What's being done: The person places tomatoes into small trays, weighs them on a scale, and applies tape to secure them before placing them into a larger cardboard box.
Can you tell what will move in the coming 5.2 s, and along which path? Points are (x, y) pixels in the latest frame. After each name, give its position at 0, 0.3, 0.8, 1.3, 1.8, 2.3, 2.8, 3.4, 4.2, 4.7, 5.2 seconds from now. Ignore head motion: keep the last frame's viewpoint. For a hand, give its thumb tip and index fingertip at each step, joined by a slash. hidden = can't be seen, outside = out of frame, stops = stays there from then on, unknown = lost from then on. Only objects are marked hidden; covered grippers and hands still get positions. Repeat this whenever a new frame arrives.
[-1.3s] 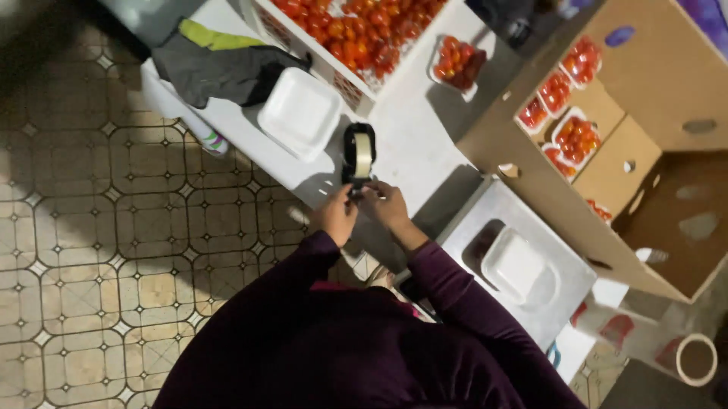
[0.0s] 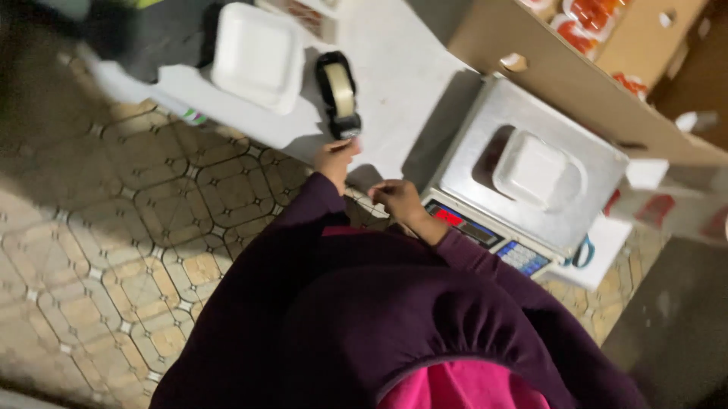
white foam tray of wrapped cherry tomatoes: (530, 169) (530, 169) (530, 169) (530, 169) (530, 169) (537, 174) (528, 172) (550, 205) outside (669, 34) (643, 47)
left hand: (363, 139)/(356, 140) (371, 165)/(374, 161) (501, 201)/(510, 175) (509, 194)/(517, 169) (476, 178)/(471, 152) (553, 200)/(562, 160) (533, 178)/(516, 138) (543, 170)/(550, 176) (411, 240)/(416, 233) unknown
right hand: (371, 192)/(370, 190) (400, 218)/(393, 215) (582, 205)/(586, 175) (572, 203)/(579, 178) (559, 204)/(571, 177) (555, 214)/(569, 174) (551, 201)/(552, 179) (588, 235)/(597, 204) outside (704, 18)/(691, 23) (727, 7)/outside

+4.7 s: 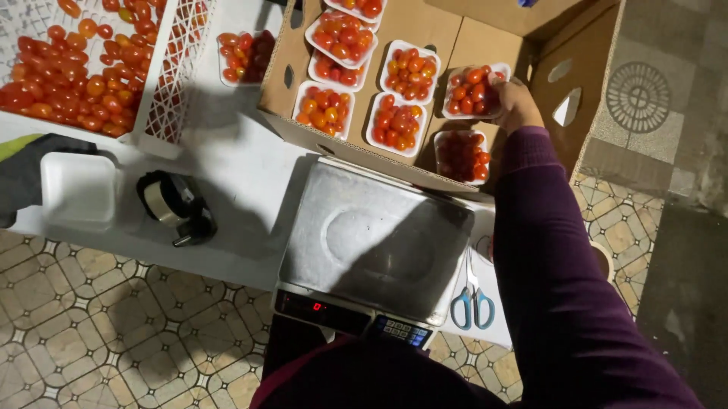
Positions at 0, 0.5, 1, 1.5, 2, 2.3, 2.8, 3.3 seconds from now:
white foam tray of wrapped cherry tomatoes: (474, 91) (464, 103) stops
white foam tray of wrapped cherry tomatoes: (246, 57) (246, 57) (246, 57) (256, 64) (213, 95) (248, 194) (384, 233) (355, 254)
right hand: (491, 75)/(489, 78) (505, 63)/(519, 40) (212, 165)/(206, 130) (246, 50)/(271, 56) (206, 101)/(224, 100) (250, 211)/(284, 178) (386, 245)/(386, 228) (324, 286)/(331, 269)

